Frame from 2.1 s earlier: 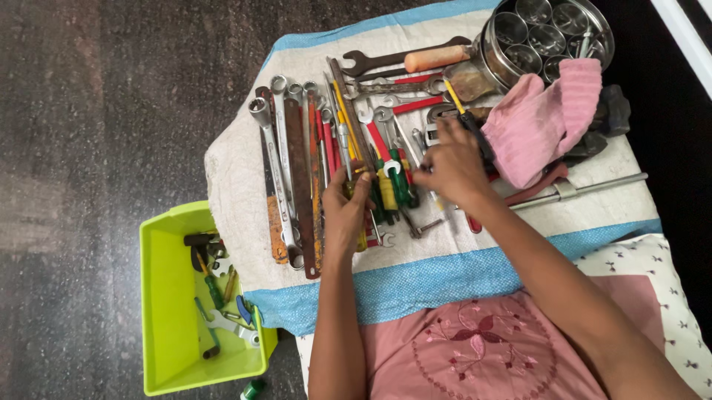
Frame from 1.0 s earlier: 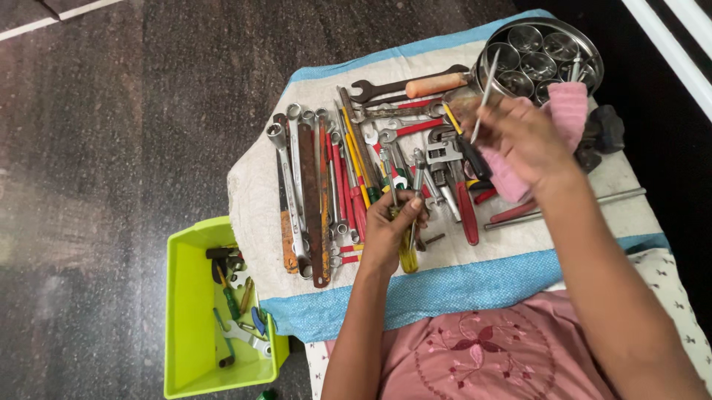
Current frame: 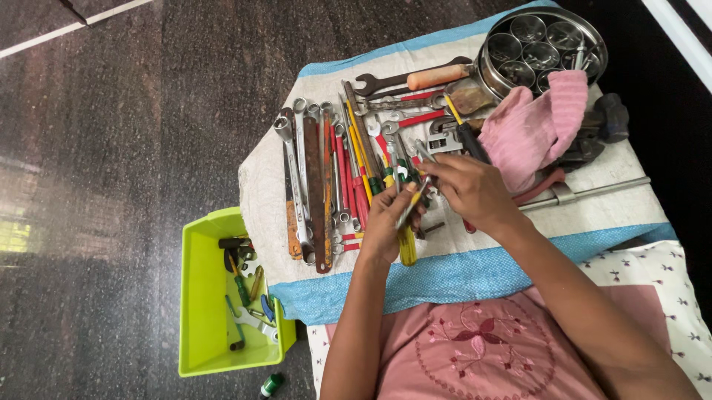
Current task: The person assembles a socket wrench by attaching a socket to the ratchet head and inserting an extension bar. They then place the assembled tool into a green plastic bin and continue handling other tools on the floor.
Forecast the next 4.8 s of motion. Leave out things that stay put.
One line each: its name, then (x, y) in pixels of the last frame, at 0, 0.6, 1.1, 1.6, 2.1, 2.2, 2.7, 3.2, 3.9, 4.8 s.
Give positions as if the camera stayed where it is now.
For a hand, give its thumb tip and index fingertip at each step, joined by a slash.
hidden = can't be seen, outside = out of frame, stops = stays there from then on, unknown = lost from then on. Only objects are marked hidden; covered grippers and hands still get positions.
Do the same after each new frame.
thin steel rod: (427, 157) (472, 151) (526, 144) (485, 160) (482, 151) (476, 158) (488, 154) (483, 170) (480, 172) (476, 172)
steel socket shaft: (414, 202) (400, 172) (434, 188) (436, 189) (431, 184) (435, 183) (441, 183) (451, 186) stops
yellow-handled screwdriver: (406, 240) (396, 236) hidden hidden hidden hidden hidden (366, 229) (357, 218) (364, 230)
left hand: (411, 186)/(420, 192) (405, 183)/(423, 187) (440, 199)/(444, 190) (441, 200)/(442, 189) (433, 195)/(434, 182) (434, 197)/(433, 184) (440, 197)/(437, 183) (439, 200)/(439, 183) (428, 194)/(429, 176) (438, 200)/(437, 181)
right hand: (437, 182)/(421, 162) (463, 150)/(462, 136) (529, 143)/(508, 146) (485, 161)/(475, 158) (498, 152)/(480, 140) (495, 158)/(469, 149) (505, 163)/(479, 150) (507, 186)/(492, 159) (500, 190)/(486, 166) (502, 185)/(480, 169)

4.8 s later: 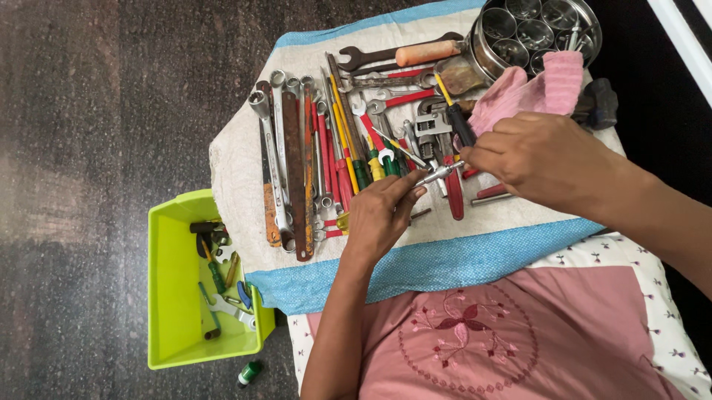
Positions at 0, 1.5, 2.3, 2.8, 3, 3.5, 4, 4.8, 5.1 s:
thin steel rod: (465, 162) (410, 131) (417, 128) (414, 132) (423, 134) (465, 104) (451, 86) (462, 81) (453, 107)
steel socket shaft: (433, 177) (381, 146) (382, 144) (390, 145) (377, 148) (385, 151) (403, 155) (411, 156) (398, 150)
yellow-handled screwdriver: (346, 221) (375, 234) hidden hidden hidden hidden hidden hidden hidden
left hand: (424, 191)/(424, 170) (379, 158)/(396, 174) (382, 157)/(392, 177) (389, 163)/(401, 174) (376, 159)/(394, 172) (383, 163)/(400, 175) (400, 170)/(411, 181) (406, 172)/(405, 168) (399, 166)/(406, 173)
right hand: (492, 177)/(470, 160) (388, 136)/(381, 140) (393, 138)/(382, 128) (387, 147)/(386, 136) (424, 137)/(412, 103) (440, 122)/(423, 116) (423, 119)/(419, 115) (435, 119)/(435, 114) (436, 115)/(422, 113)

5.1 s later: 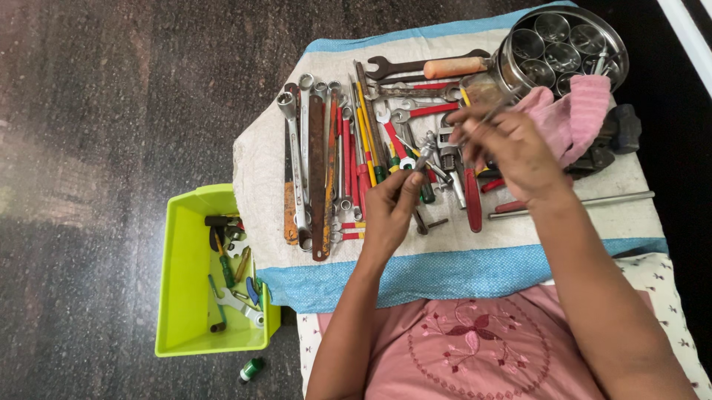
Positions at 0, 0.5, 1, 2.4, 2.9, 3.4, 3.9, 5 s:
thin steel rod: (481, 122) (474, 167) (481, 166) (524, 136) (519, 142) (513, 146) (514, 139) (475, 155)
steel socket shaft: (422, 160) (432, 161) (435, 165) (449, 186) (447, 194) (446, 197) (445, 192) (441, 185)
yellow-handled screwdriver: hidden hidden hidden (422, 232) (408, 259) (405, 262) hidden hidden
left hand: (421, 176)/(427, 183) (427, 180)/(436, 191) (430, 183)/(437, 191) (446, 201)/(443, 197) (438, 208)/(452, 224) (436, 207)/(448, 230) (442, 206)/(442, 222) (439, 193)/(440, 197)
right hand: (464, 129)/(449, 126) (436, 162)/(431, 144) (440, 167)/(435, 155) (501, 147)/(494, 140) (492, 165)/(481, 148) (492, 166)/(480, 150) (492, 159)/(484, 147) (451, 178)/(441, 166)

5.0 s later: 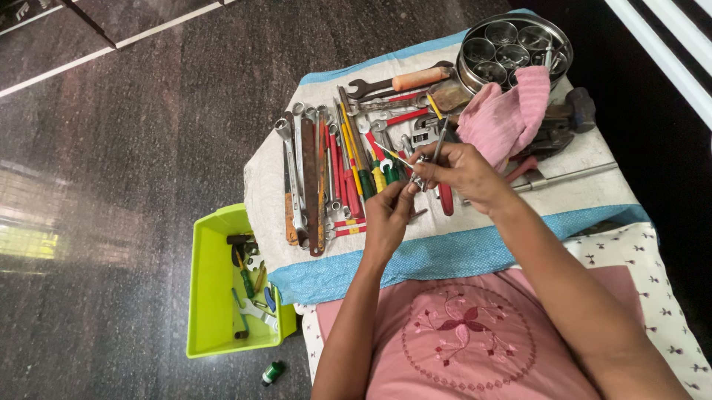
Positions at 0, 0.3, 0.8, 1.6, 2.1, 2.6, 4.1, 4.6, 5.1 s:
thin steel rod: (438, 148) (446, 156) (447, 161) (448, 163) (458, 159) (454, 166) (464, 168) (462, 167) (469, 164)
steel socket shaft: (415, 178) (415, 177) (414, 175) (410, 170) (400, 165) (406, 168) (410, 166) (423, 169) (426, 180)
left hand: (415, 185)/(419, 190) (416, 186)/(419, 195) (413, 185)/(417, 192) (409, 185)/(415, 194) (400, 179)/(407, 186) (406, 182)/(411, 188) (406, 179)/(412, 177) (420, 183)/(431, 187) (426, 190)/(437, 197)
right hand: (419, 169)/(413, 162) (419, 166)/(417, 162) (421, 172)/(411, 165) (422, 169)/(410, 158) (427, 165)/(416, 157) (431, 170)/(417, 161) (443, 162)/(432, 156) (432, 170)/(422, 157) (435, 172)/(432, 164)

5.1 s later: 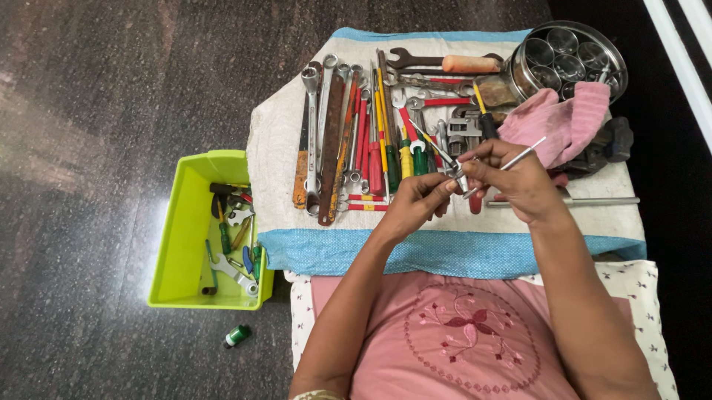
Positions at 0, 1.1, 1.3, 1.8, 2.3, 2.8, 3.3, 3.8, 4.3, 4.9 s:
thin steel rod: (505, 168) (501, 134) (488, 125) (458, 109) (452, 109) (446, 117) (452, 114) (449, 121) (484, 125) (483, 135)
steel socket shaft: (455, 174) (456, 171) (452, 170) (430, 151) (431, 156) (428, 160) (433, 155) (431, 155) (435, 151) (442, 153)
left hand: (454, 184)/(459, 194) (449, 184)/(456, 182) (445, 182)/(456, 184) (433, 162)/(440, 153) (436, 167)/(434, 152) (440, 166)/(432, 149) (439, 166)/(439, 148) (446, 163)/(436, 152) (439, 164)/(437, 148) (441, 167)/(443, 154)
right hand: (469, 168)/(463, 159) (492, 145)/(493, 133) (478, 138)/(479, 129) (445, 121)/(447, 110) (436, 132)/(438, 121) (433, 136)/(436, 126) (436, 134)/(443, 123) (437, 133)/(448, 124) (478, 134)/(465, 117) (513, 142)/(478, 133)

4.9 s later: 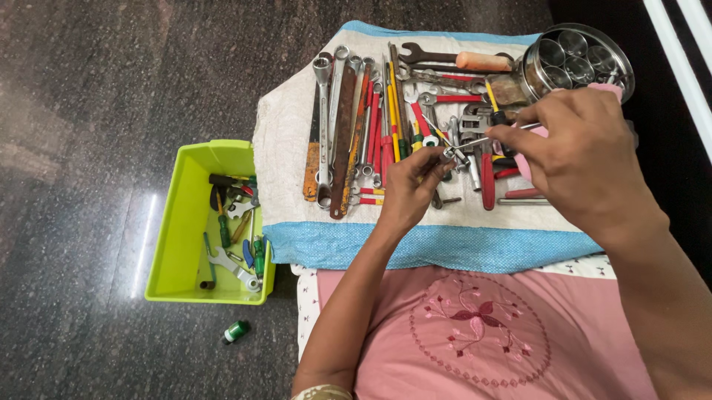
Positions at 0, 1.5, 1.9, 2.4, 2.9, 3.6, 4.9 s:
thin steel rod: (497, 136) (492, 116) (491, 114) (493, 117) (473, 121) (468, 142) (461, 123)
steel socket shaft: (447, 153) (439, 145) (445, 144) (440, 150) (445, 152) (429, 147) (447, 151)
left hand: (446, 168)/(447, 155) (438, 165)/(436, 158) (439, 166)/(437, 158) (438, 167)/(437, 159) (440, 171)/(439, 161) (430, 165)/(431, 157) (435, 172)/(437, 165)
right hand: (527, 144)/(494, 133) (472, 143)/(474, 130) (463, 140)/(473, 118) (464, 140)/(470, 119) (451, 159)/(452, 134) (451, 181)/(448, 155) (436, 162)/(451, 139)

